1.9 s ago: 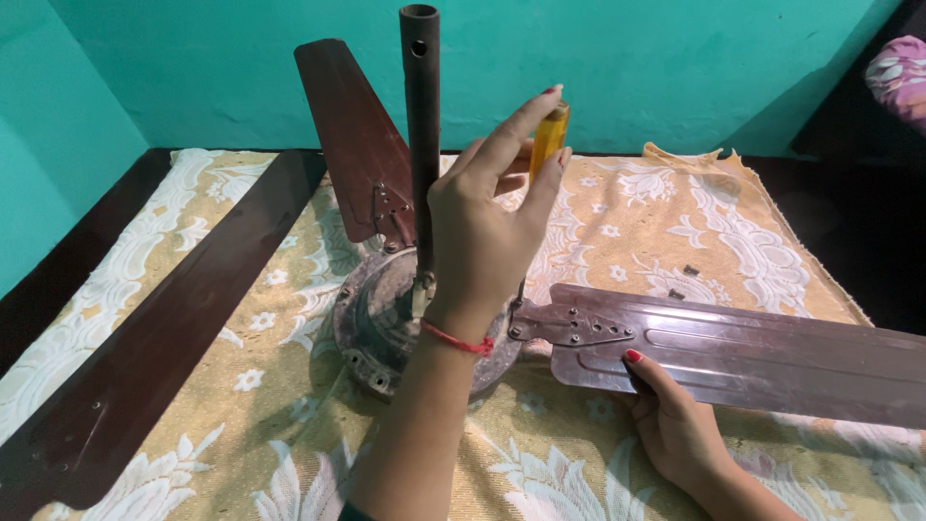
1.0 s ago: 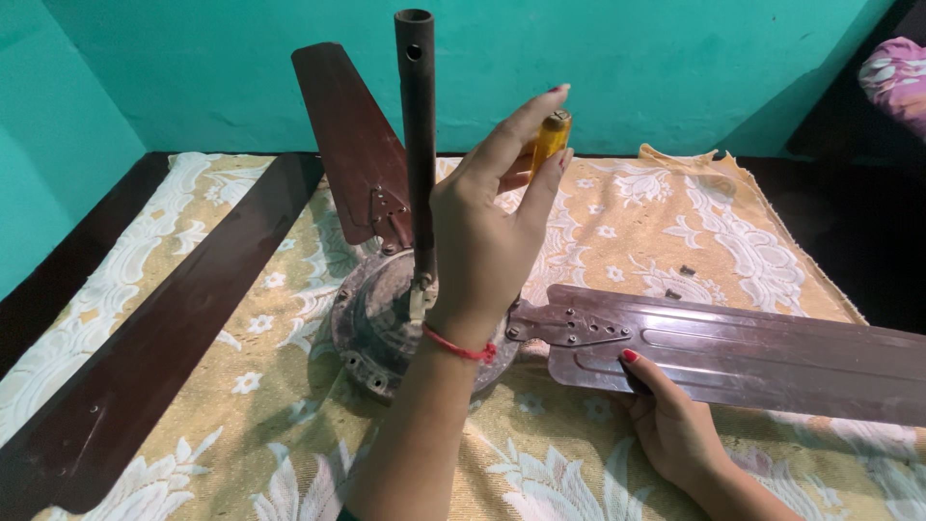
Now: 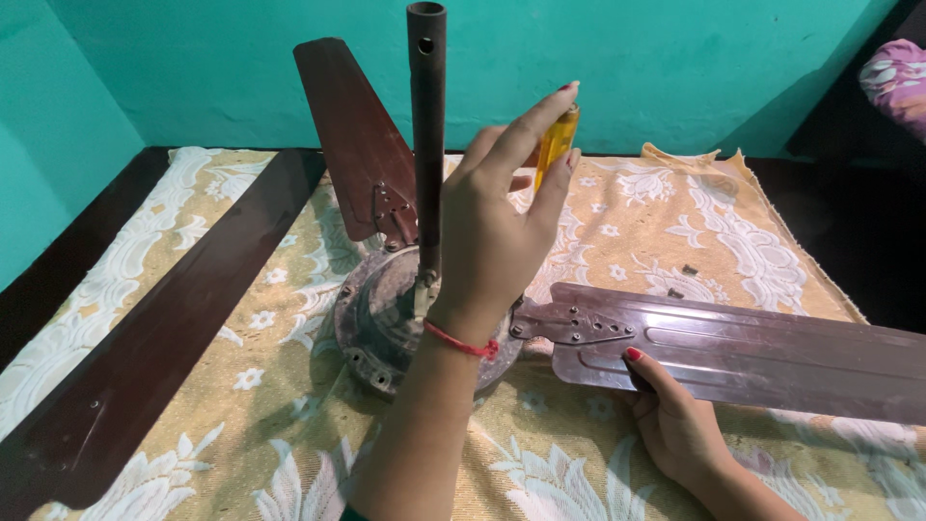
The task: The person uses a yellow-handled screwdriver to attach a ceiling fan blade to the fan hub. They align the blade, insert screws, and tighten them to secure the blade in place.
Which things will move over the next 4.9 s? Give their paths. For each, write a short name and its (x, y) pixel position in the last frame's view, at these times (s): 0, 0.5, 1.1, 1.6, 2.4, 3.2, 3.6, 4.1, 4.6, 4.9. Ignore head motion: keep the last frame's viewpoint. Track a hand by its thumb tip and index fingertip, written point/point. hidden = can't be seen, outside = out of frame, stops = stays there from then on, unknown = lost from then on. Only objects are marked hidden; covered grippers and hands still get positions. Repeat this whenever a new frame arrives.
left hand: (573, 159)/(567, 92) (579, 160)/(576, 94) (586, 155)/(582, 99) (585, 147)/(583, 102) (580, 151)/(579, 104) (570, 151)/(572, 101) (573, 153)/(566, 94) (586, 153)/(569, 88) (582, 146)/(574, 91) (587, 139)/(580, 99)

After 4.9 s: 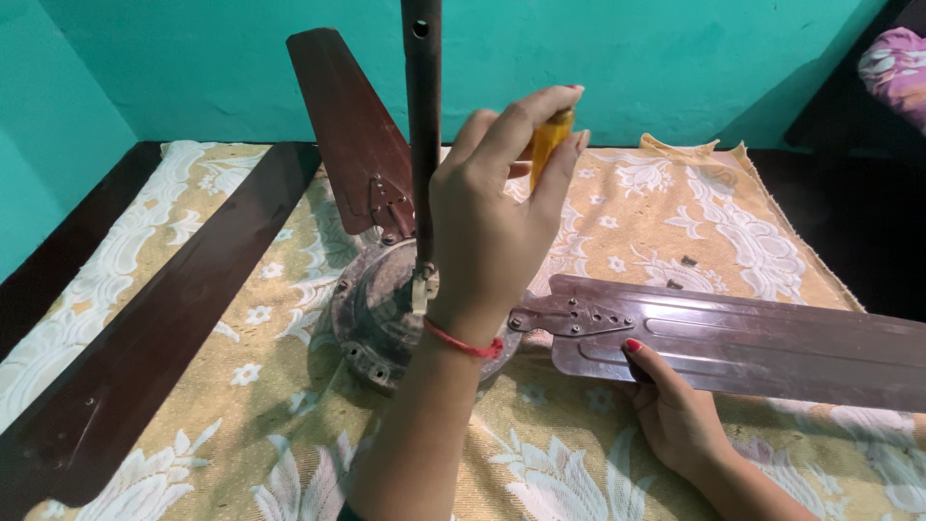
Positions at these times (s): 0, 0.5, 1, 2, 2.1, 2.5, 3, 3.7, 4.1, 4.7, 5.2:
left hand: (580, 130)/(572, 90) (591, 143)/(578, 79) (591, 146)/(580, 86) (571, 135)/(571, 83) (579, 135)/(570, 84) (575, 143)/(546, 97) (575, 132)/(561, 85) (581, 136)/(568, 78) (575, 136)/(558, 87) (579, 139)/(569, 87) (577, 133)/(562, 77)

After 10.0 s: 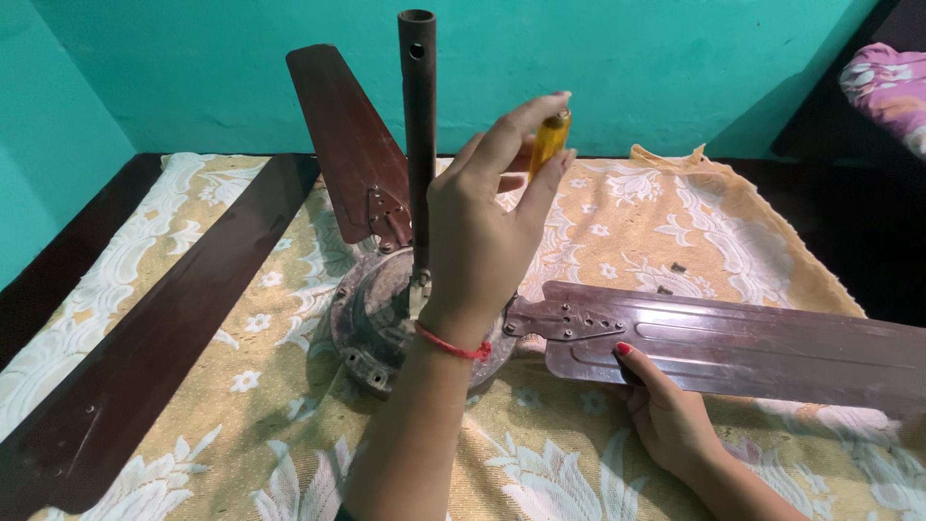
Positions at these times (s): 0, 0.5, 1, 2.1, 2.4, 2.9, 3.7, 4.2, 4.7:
yellow-handled screwdriver: (546, 149) (532, 146) (540, 143) (534, 204) (527, 218) (527, 218) (528, 219) (530, 211) (527, 211)
left hand: (570, 152)/(563, 92) (553, 135)/(545, 95) (559, 140)/(563, 100) (573, 115)/(564, 97) (557, 107)/(558, 102) (571, 111)/(558, 116) (575, 125)/(544, 129) (566, 108)/(555, 109) (565, 106)/(559, 104)

